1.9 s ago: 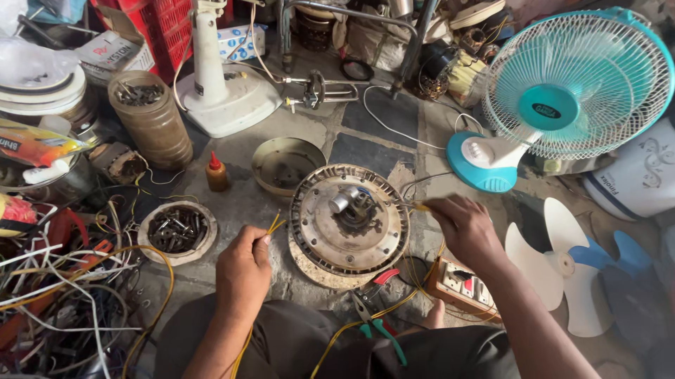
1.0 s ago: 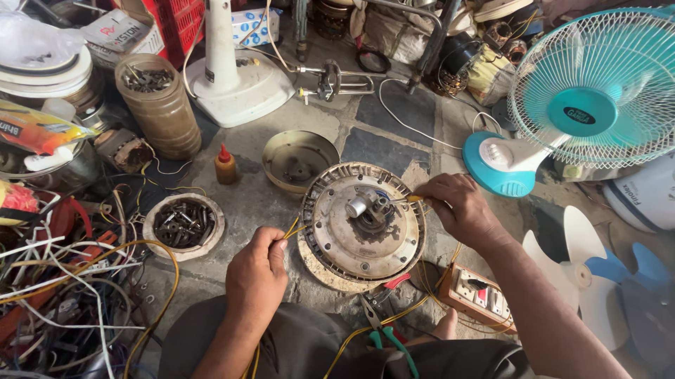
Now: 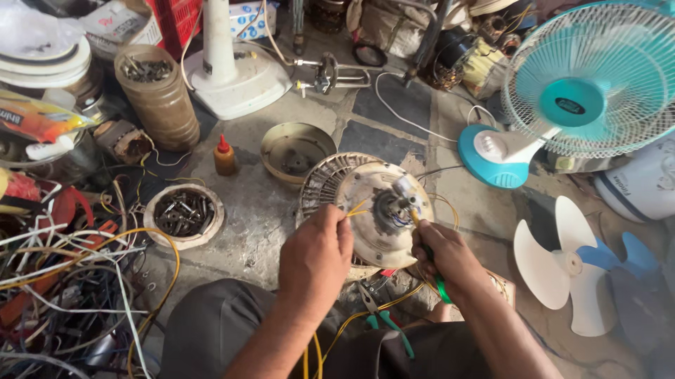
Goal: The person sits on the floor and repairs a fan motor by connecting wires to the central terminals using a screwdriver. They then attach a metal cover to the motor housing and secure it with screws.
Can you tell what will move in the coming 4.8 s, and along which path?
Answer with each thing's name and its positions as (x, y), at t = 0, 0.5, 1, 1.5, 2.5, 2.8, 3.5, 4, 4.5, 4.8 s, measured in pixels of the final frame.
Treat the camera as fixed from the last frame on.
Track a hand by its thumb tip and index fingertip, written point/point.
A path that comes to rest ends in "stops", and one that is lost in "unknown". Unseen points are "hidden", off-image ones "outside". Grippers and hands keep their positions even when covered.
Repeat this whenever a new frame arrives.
round cream ceiling fan motor: (384, 214) (459, 219) (467, 221) (463, 220) (491, 264) (497, 269) (512, 275) (505, 278) (494, 284) (501, 274)
yellow test wire with plug: (314, 353) (392, 371) outside (405, 374) (337, 343) (344, 339) (372, 323) (374, 331) (363, 333) (359, 331)
green-handled screwdriver: (432, 263) (526, 277) (544, 282) (540, 278) (609, 327) (618, 335) (629, 335) (622, 337) (619, 343) (621, 332)
left hand: (346, 220)/(338, 224) (445, 216)/(429, 220) (459, 219)/(446, 222) (452, 220)/(439, 226) (491, 222)/(486, 210) (493, 220)/(510, 215) (523, 218)/(532, 216) (520, 220)/(532, 222) (516, 235)/(517, 235) (508, 237)/(517, 238)
right hand: (423, 221)/(417, 241) (517, 228)/(503, 251) (538, 230)/(520, 257) (533, 230)/(514, 256) (597, 280)/(583, 312) (601, 283)/(586, 321) (614, 283)/(600, 319) (610, 285)/(598, 323) (602, 293)/(601, 339) (606, 284)/(588, 316)

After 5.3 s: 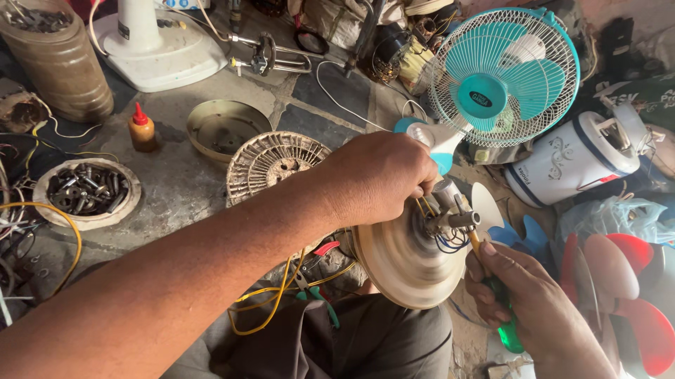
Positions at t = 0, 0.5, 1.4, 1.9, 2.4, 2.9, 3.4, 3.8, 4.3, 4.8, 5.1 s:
round cream ceiling fan motor: (413, 241) (412, 243) (331, 207) (301, 183) (301, 181) (305, 175) stops
yellow test wire with plug: (277, 295) (278, 292) (264, 295) (271, 296) (266, 295) (236, 298) (216, 296) (221, 292) (257, 284) stops
green-handled screwdriver: (497, 288) (533, 292) (340, 176) (276, 84) (293, 86) (377, 169) (412, 208) (406, 202) (405, 230) (404, 242) (394, 242)
left hand: (416, 196)/(420, 196) (418, 198)/(419, 199) (228, 161)/(241, 162) (227, 149)/(238, 148) (233, 150)/(242, 152) (237, 153)/(246, 155) (234, 153)/(242, 155) (200, 153)/(206, 157) (195, 153)/(191, 132) (319, 180)/(322, 156) (289, 173)/(291, 148)
right hand: (489, 247)/(479, 275) (480, 246)/(471, 280) (375, 212)/(367, 235) (330, 178)/(325, 199) (330, 172)/(326, 193) (370, 238)/(377, 230) (398, 257)/(406, 249) (375, 254)/(381, 239) (370, 250)/(371, 241) (363, 257)/(363, 252) (363, 260)/(361, 248)

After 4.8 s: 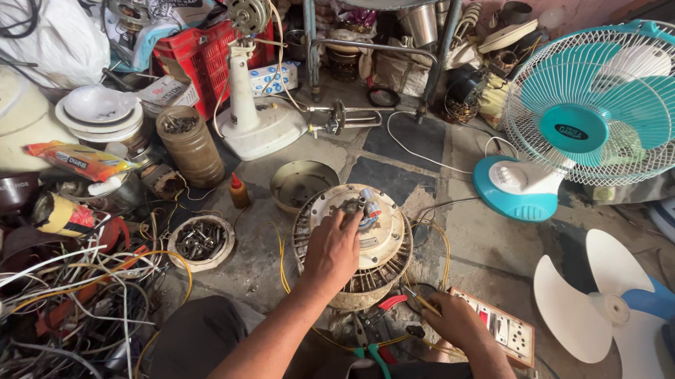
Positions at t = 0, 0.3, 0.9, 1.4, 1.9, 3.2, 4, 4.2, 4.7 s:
round cream ceiling fan motor: (364, 224) (364, 224) (364, 224) (364, 224) (362, 228) (361, 225) (355, 214) (355, 221) (342, 221)
yellow test wire with plug: (322, 337) (322, 337) (322, 337) (322, 337) (322, 337) (322, 337) (322, 337) (322, 337) (304, 313)
green-handled screwdriver: (430, 306) (428, 305) (421, 312) (414, 315) (370, 311) stops
left hand: (358, 234)/(359, 211) (331, 228)/(330, 205) (286, 207)/(280, 199) (315, 204)/(308, 186) (358, 226)/(348, 210) (350, 224)/(349, 216) (345, 224)/(348, 209) (344, 226)/(347, 209) (291, 230)/(293, 236)
right hand: (424, 313)/(427, 306) (428, 316)/(427, 301) (435, 328)/(424, 304) (426, 321)/(427, 309) (422, 305)/(425, 294) (370, 220)/(367, 228) (370, 218)/(369, 227) (375, 220)/(373, 232) (349, 217)/(379, 200)

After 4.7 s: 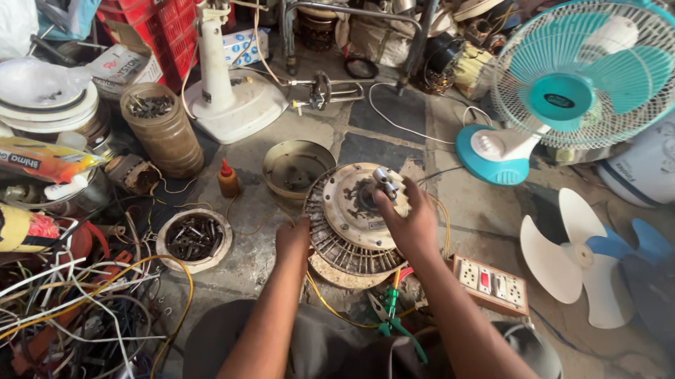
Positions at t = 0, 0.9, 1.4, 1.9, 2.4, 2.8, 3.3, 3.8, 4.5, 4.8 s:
yellow test wire with plug: (322, 300) (343, 318) (337, 318) (329, 300) (360, 309) (353, 305) (348, 304) (356, 300) (366, 303) (391, 335)
left hand: (304, 216)/(304, 222) (333, 259)/(326, 236) (285, 229)/(288, 235) (275, 217)/(278, 229) (302, 212)/(301, 216) (296, 218)/(294, 215) (307, 226)/(307, 226) (308, 221)/(306, 219) (325, 231)/(323, 232) (378, 274)/(375, 272)
right hand: (382, 200)/(409, 181) (357, 276)/(357, 290) (436, 272)/(434, 268) (433, 309)/(435, 294) (382, 214)/(389, 177) (383, 183)/(379, 187) (383, 186)/(388, 179) (423, 295)/(428, 285) (416, 297)/(419, 291) (399, 270)/(401, 260)

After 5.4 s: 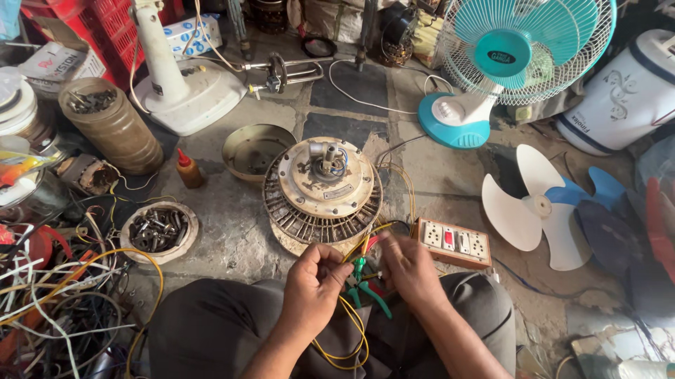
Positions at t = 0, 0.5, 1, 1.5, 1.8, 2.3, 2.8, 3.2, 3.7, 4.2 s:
yellow test wire with plug: (353, 316) (332, 306) (309, 286) (306, 280) (307, 278) (314, 273) (298, 274) (346, 286) stops
left hand: (349, 266)/(340, 265) (321, 271)/(318, 264) (246, 234)/(247, 227) (255, 233)/(256, 226) (260, 233)/(260, 226) (277, 232)/(277, 226) (299, 222)/(297, 217) (253, 211)/(255, 204) (266, 216)/(264, 208) (267, 217)/(266, 210)
right hand: (385, 235)/(384, 254) (388, 238)/(392, 242) (406, 258)/(404, 250) (450, 224)/(449, 221) (446, 225)/(445, 223) (433, 222)/(432, 208) (318, 236)/(321, 232) (379, 199)/(376, 185) (359, 200)/(357, 187) (354, 212)/(352, 197)

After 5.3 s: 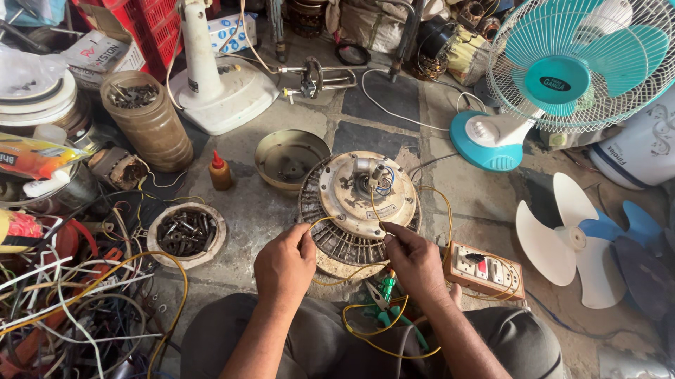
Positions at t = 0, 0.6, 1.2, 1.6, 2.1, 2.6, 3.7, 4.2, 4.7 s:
yellow test wire with plug: (385, 326) (382, 324) (382, 333) (382, 334) (382, 332) (383, 333) (338, 287) (324, 255) (329, 305)
left hand: (308, 234)/(307, 226) (308, 234)/(306, 227) (308, 234)/(306, 226) (308, 233)/(307, 226) (308, 233)/(307, 227) (303, 233)/(302, 229) (263, 228)/(263, 229) (245, 235)/(244, 232) (257, 233)/(223, 218)
right hand: (388, 241)/(385, 226) (396, 227)/(394, 213) (390, 241)/(388, 227) (387, 242)/(385, 228) (386, 241)/(384, 227) (385, 242)/(382, 233) (469, 264)/(467, 251) (476, 251)/(478, 243) (443, 251)/(443, 239)

